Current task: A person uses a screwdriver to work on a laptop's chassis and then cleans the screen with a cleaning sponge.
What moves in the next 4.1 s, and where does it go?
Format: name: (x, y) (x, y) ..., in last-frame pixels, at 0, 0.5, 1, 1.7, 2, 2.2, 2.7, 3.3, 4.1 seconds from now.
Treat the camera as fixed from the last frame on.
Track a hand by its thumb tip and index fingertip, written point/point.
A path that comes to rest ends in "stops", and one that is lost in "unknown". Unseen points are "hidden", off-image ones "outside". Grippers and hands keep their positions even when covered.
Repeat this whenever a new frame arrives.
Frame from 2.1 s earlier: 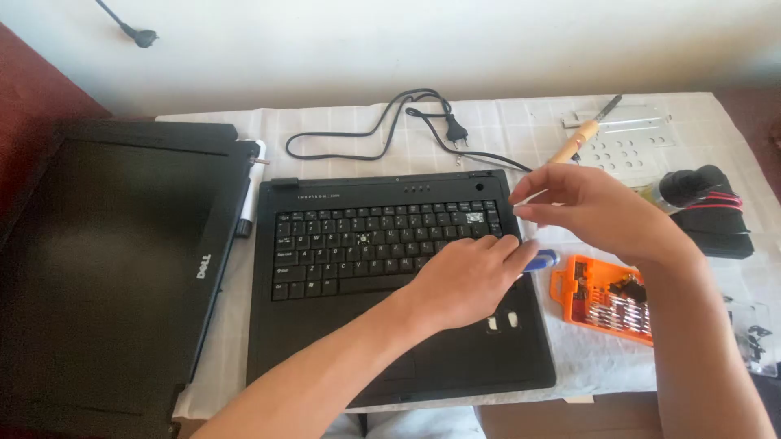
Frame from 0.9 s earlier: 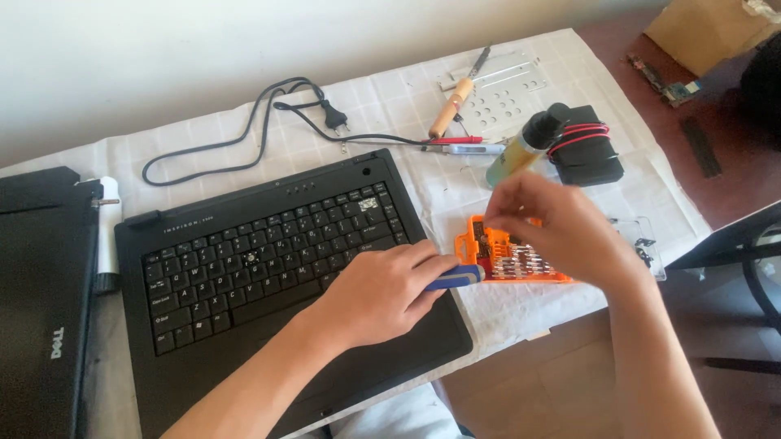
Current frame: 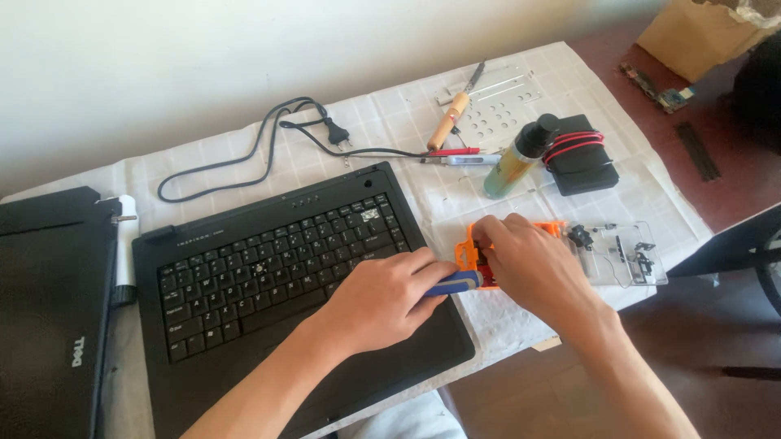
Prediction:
left hand: (443, 295)/(455, 273) (442, 295)/(454, 273) (442, 299)/(448, 276) (443, 293)/(455, 259) (448, 292)/(463, 254) (450, 295)/(461, 257) (442, 291)/(455, 269) (446, 292)/(456, 263) (419, 297)/(432, 281)
right hand: (487, 256)/(482, 248) (491, 237)/(487, 228) (481, 242)/(483, 232) (236, 198)/(221, 198) (227, 201)/(220, 201) (231, 193)/(217, 201) (212, 202)/(209, 204) (234, 204)/(217, 203) (233, 197)/(240, 192)

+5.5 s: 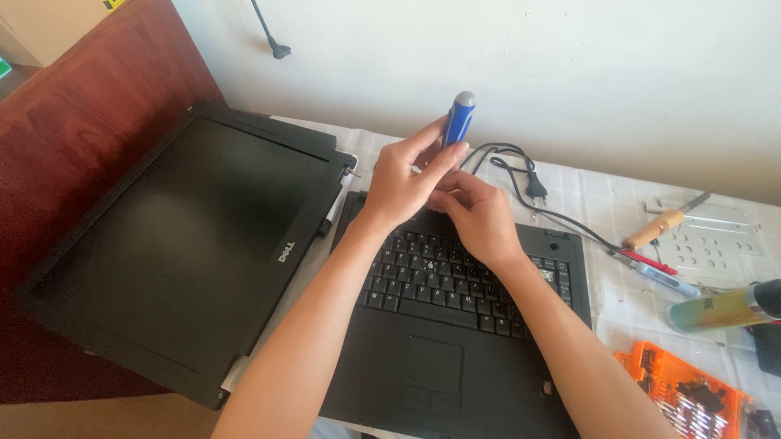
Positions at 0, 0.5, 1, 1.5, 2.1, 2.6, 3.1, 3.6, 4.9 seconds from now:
blue-handled screwdriver: (456, 127) (447, 135) (451, 133) (466, 138) (452, 124) (454, 130) (438, 142) (460, 140) (461, 145)
left hand: (462, 151)/(459, 118) (477, 146)/(458, 91) (483, 138)/(477, 94) (476, 137)/(460, 94) (462, 130)/(466, 96) (477, 137)/(465, 92) (478, 139)/(460, 93) (466, 130)/(458, 100) (489, 142)/(483, 132)
right hand: (425, 192)/(428, 190) (424, 199)/(431, 196) (428, 190)/(429, 187) (427, 191)/(447, 198) (435, 188)/(428, 180) (416, 194)/(427, 187) (428, 196)/(435, 195) (434, 190)/(436, 193) (443, 199)/(438, 174)

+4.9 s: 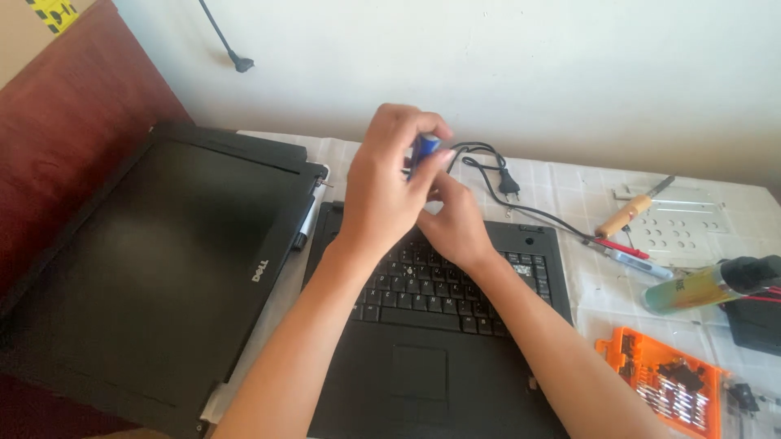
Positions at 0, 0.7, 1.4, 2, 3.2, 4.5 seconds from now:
blue-handled screwdriver: (425, 151) (426, 143) (419, 139) (540, 292) (525, 309) (523, 313)
left hand: (448, 148)/(441, 139) (451, 139)/(444, 121) (440, 141)/(446, 118) (549, 299)/(586, 271) (540, 330)/(543, 299) (531, 331)/(539, 302)
right hand: (414, 205)/(407, 180) (413, 182)/(413, 154) (399, 176)/(423, 163) (661, 301)/(670, 279) (670, 359)/(653, 350) (627, 349)/(632, 348)

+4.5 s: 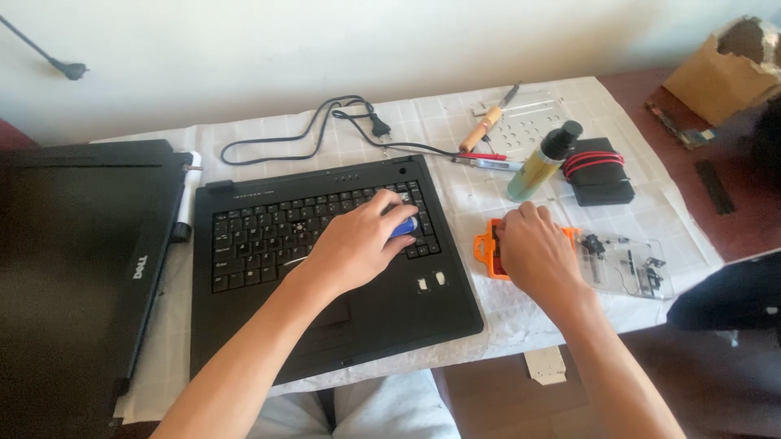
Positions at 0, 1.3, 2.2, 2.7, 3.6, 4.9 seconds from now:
blue-handled screwdriver: (400, 228) (284, 257) (288, 255) (234, 195) (128, 114) (165, 91)
left hand: (408, 240)/(412, 215) (286, 270)/(288, 241) (286, 264)/(289, 237) (246, 184)/(246, 167) (92, 114)/(94, 88) (142, 92)/(143, 66)
right hand: (501, 234)/(508, 234) (242, 170)/(242, 170) (241, 178)/(241, 180) (248, 178)/(248, 177) (245, 180)/(236, 171) (256, 180)/(243, 177)

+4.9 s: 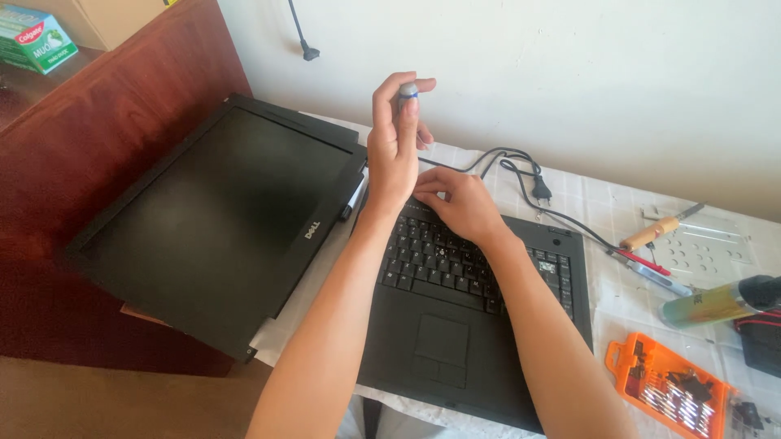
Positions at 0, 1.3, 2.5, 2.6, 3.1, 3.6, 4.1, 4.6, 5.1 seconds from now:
blue-handled screwdriver: (408, 102) (416, 122) (442, 127) (436, 126) (442, 126) (427, 124) (418, 127) (408, 123) (417, 146)
left hand: (409, 102)/(416, 82) (453, 112)/(435, 75) (476, 134)/(458, 91) (467, 127)/(451, 89) (457, 118)/(446, 79) (446, 108)/(440, 79) (446, 106)/(438, 72) (437, 99)/(429, 73) (444, 107)/(444, 106)
right hand: (424, 196)/(414, 189) (401, 188)/(416, 187) (408, 182)/(420, 186) (406, 183)/(413, 176) (418, 182)/(428, 185) (417, 179)/(422, 182) (408, 175)/(417, 176) stops

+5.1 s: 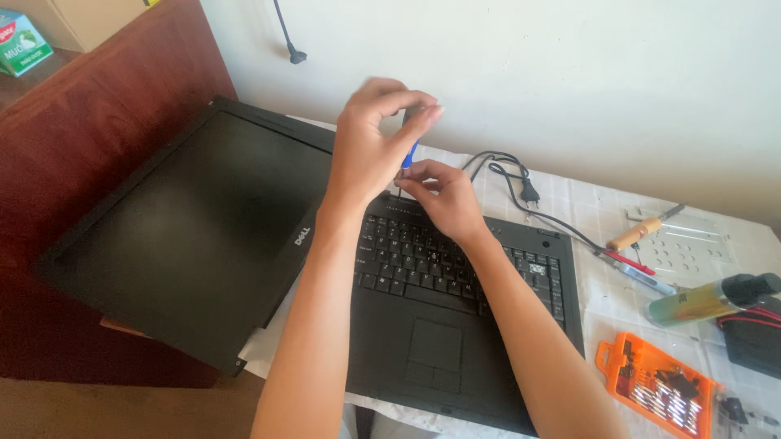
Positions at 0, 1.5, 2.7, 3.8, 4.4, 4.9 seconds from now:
blue-handled screwdriver: (409, 149) (434, 134) (407, 278) (399, 299) (496, 331) (508, 326)
left hand: (437, 110)/(436, 109) (452, 147)/(465, 123) (397, 300)/(440, 276) (399, 306)/(418, 287) outside unknown
right hand: (399, 181)/(402, 182) (400, 188)/(417, 186) (461, 355)/(457, 320) (442, 332)/(439, 310) (468, 344)/(469, 313) (479, 315)/(478, 298)

